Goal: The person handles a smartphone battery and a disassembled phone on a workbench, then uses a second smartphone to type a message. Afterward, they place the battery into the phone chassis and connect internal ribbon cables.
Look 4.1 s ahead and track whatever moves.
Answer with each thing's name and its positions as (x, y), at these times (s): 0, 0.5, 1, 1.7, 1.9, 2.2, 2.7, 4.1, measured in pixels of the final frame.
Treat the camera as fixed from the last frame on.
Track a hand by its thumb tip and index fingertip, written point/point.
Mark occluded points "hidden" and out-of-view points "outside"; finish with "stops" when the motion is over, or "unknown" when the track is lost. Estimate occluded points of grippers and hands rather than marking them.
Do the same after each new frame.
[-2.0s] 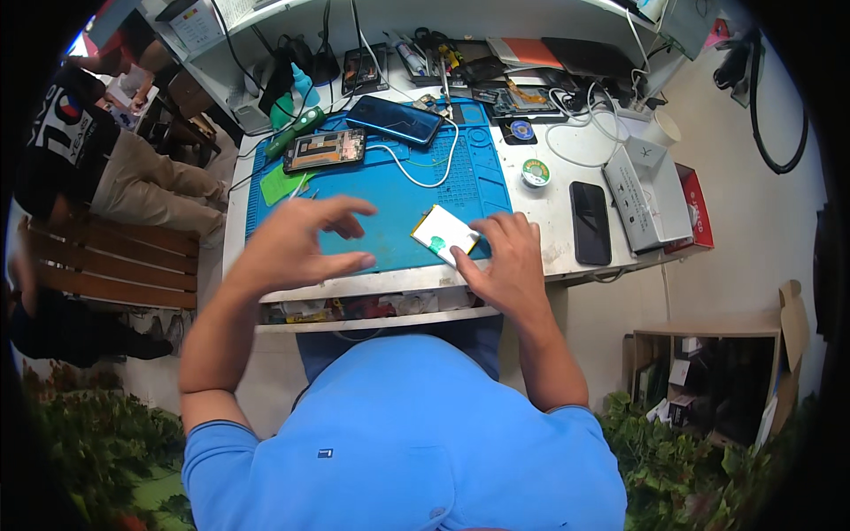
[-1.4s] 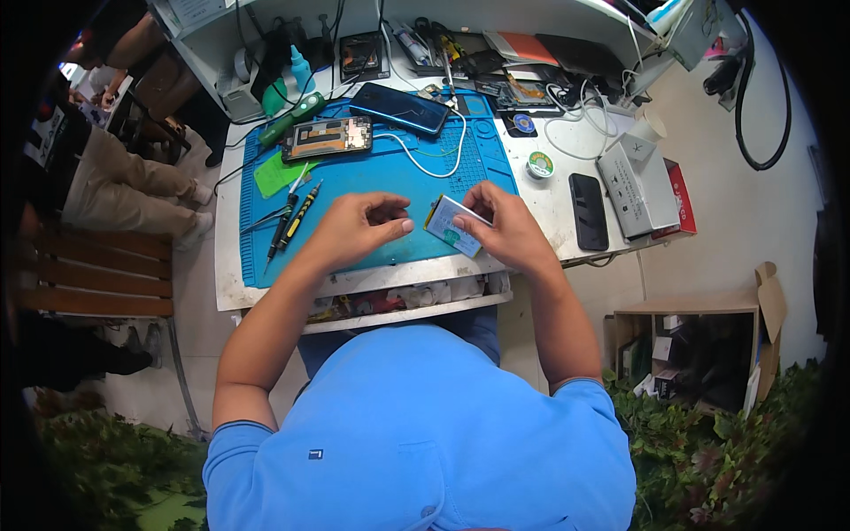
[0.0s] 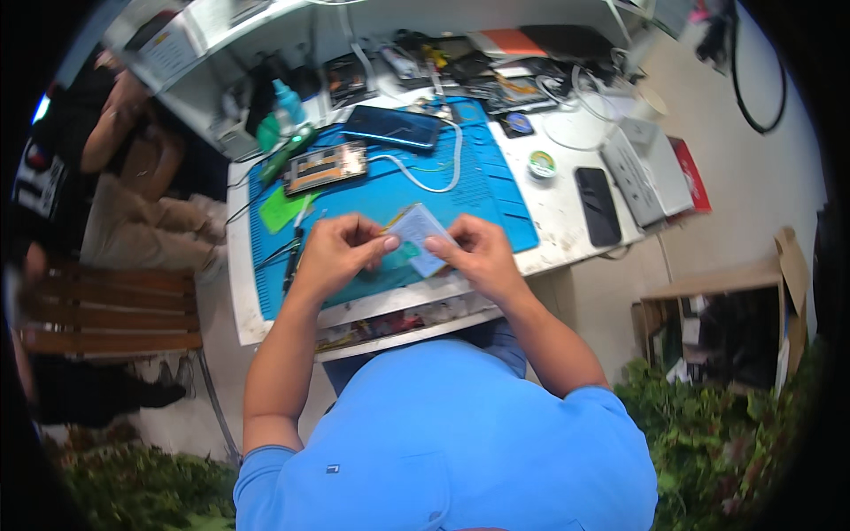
white phone battery: (421, 240) (438, 233) (438, 234) (438, 234) (436, 233) (437, 233) (430, 227) (450, 214)
open phone chassis with copper strips: (327, 166) (325, 168) (327, 171) (328, 166) (331, 169) (332, 166) (331, 163) (367, 225)
left hand: (388, 242)/(377, 229) (314, 197)/(325, 141) (315, 199)/(326, 151) (315, 199)/(320, 148) (318, 199)/(327, 147) (319, 197)/(332, 144) (309, 190)/(322, 137) (345, 222)/(314, 197)
right hand: (428, 243)/(440, 248) (451, 230)/(458, 236) (450, 229)/(457, 235) (447, 230)/(453, 235) (448, 231)/(454, 236) (447, 228)/(452, 234) (437, 225)/(440, 226) (452, 219)/(465, 204)

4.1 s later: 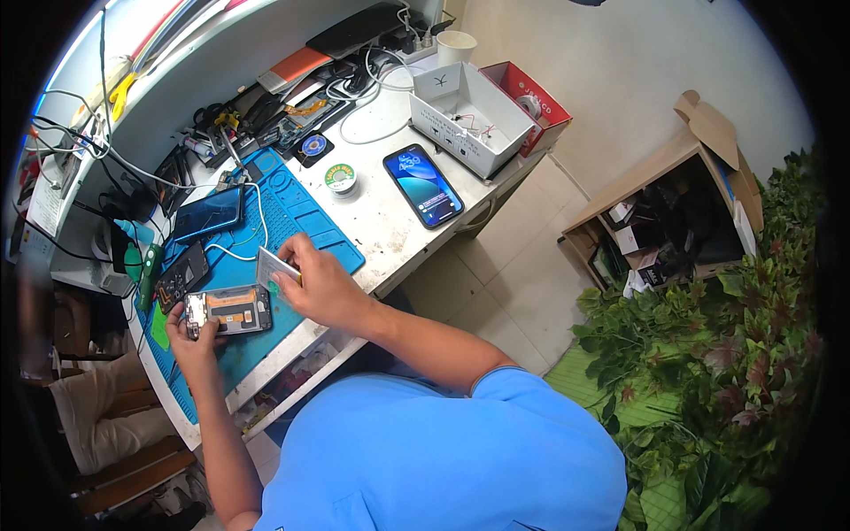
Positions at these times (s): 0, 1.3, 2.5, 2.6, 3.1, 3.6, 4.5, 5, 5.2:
open phone chassis with copper strips: (228, 311) (197, 360) stops
black smartphone: (424, 185) (294, 239) (299, 245) (300, 245) (299, 245) (300, 246) (301, 248) (300, 249) (294, 248)
left hand: (210, 317)/(183, 304) (240, 245)/(277, 223) (254, 271)/(268, 229) (256, 273)/(269, 231) (258, 279)/(268, 230) (263, 280)/(269, 232) (264, 279)/(271, 233) (263, 277)/(270, 231) (255, 271)/(263, 229)
right hand: (278, 278)/(286, 257) (279, 267)/(295, 211) (283, 218)/(278, 240) (284, 218)/(281, 241) (286, 216)/(278, 241) (288, 215)/(275, 239) (289, 218)/(276, 240) (287, 221)/(275, 241) (289, 222)/(269, 241)

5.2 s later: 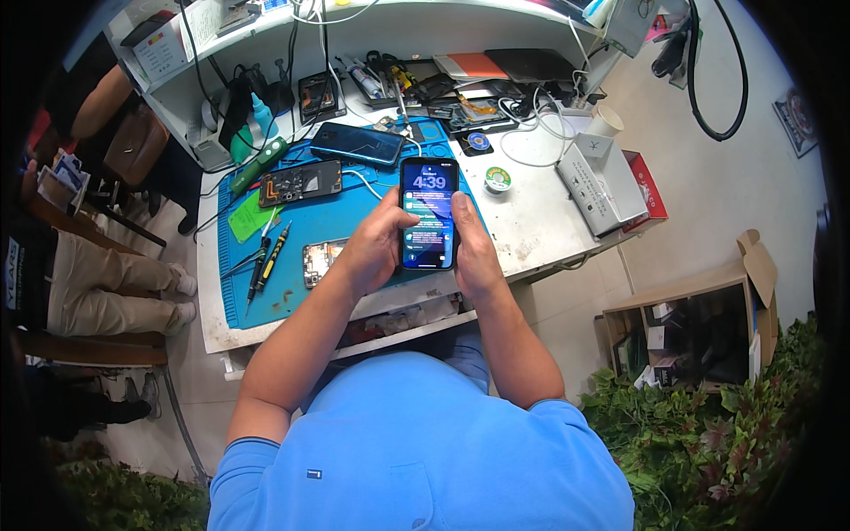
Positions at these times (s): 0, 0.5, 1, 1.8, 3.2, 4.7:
right hand: (469, 190)/(431, 196) (467, 196)/(423, 192) (458, 201)/(415, 198) (472, 192)/(415, 188) (429, 232)/(420, 193) (418, 247)/(417, 198)

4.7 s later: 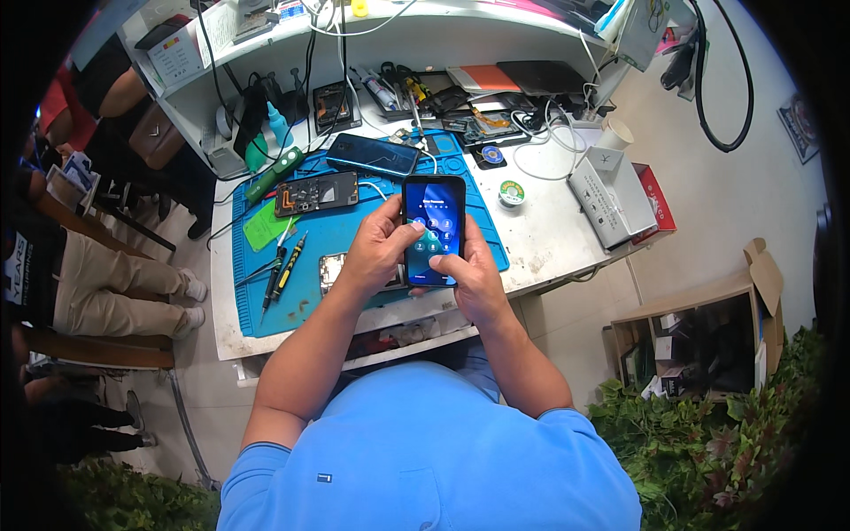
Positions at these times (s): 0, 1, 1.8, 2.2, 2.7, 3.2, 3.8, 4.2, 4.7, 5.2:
left hand: (421, 225)/(428, 201) (420, 242)/(424, 189) (411, 235)/(421, 185) (407, 236)/(417, 187) (412, 239)/(419, 186) (420, 245)/(419, 185) (419, 245)/(419, 184) (420, 246)/(421, 187) (422, 247)/(423, 186) (429, 260)/(426, 188)
right hand: (436, 260)/(435, 211) (483, 213)/(432, 207) (485, 210)/(430, 206) (461, 247)/(436, 207) (459, 249)/(436, 206) (457, 251)/(437, 206) (460, 239)/(437, 207) (475, 221)/(434, 208) (489, 211)/(434, 206) (495, 209)/(436, 201)

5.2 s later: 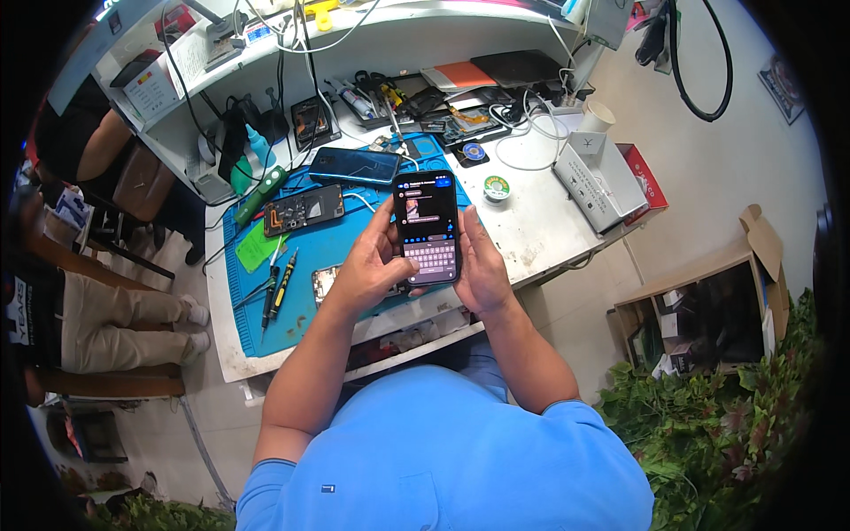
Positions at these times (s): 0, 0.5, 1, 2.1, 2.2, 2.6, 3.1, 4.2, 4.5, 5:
left hand: (418, 264)/(409, 193) (421, 265)/(402, 188) (420, 263)/(389, 185) (421, 266)/(404, 189) stops
right hand: (478, 206)/(419, 205) (468, 203)/(419, 202) (470, 202)/(420, 201) (442, 260)/(422, 203) (446, 262)/(422, 203) (447, 257)/(425, 204) (437, 259)/(423, 205) (434, 257)/(422, 205) (431, 263)/(421, 207) (430, 269)/(425, 204)

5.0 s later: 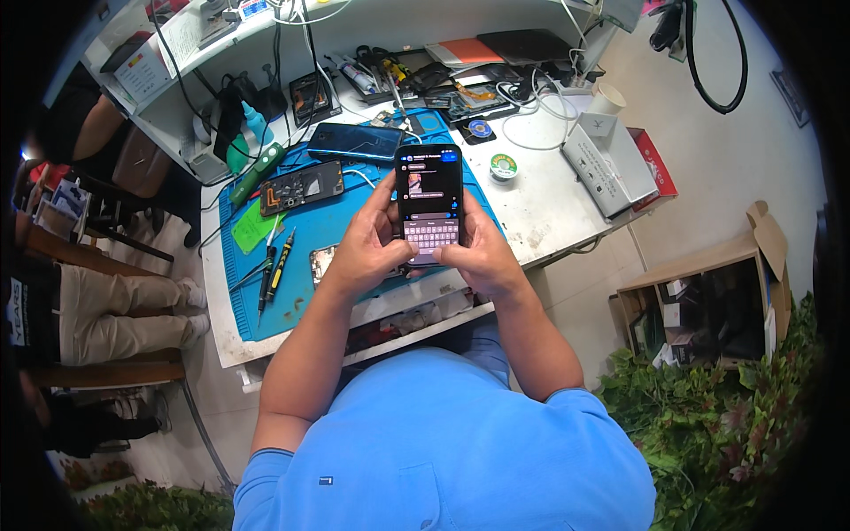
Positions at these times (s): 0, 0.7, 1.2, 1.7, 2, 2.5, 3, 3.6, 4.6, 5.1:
right hand: (434, 250)/(428, 182) (431, 251)/(430, 182) (440, 246)/(431, 178) (441, 244)/(431, 179) (435, 243)/(431, 181) (444, 248)/(432, 182) (444, 249)/(432, 181) (439, 241)/(433, 184) (451, 242)/(434, 185) (445, 244)/(435, 183)

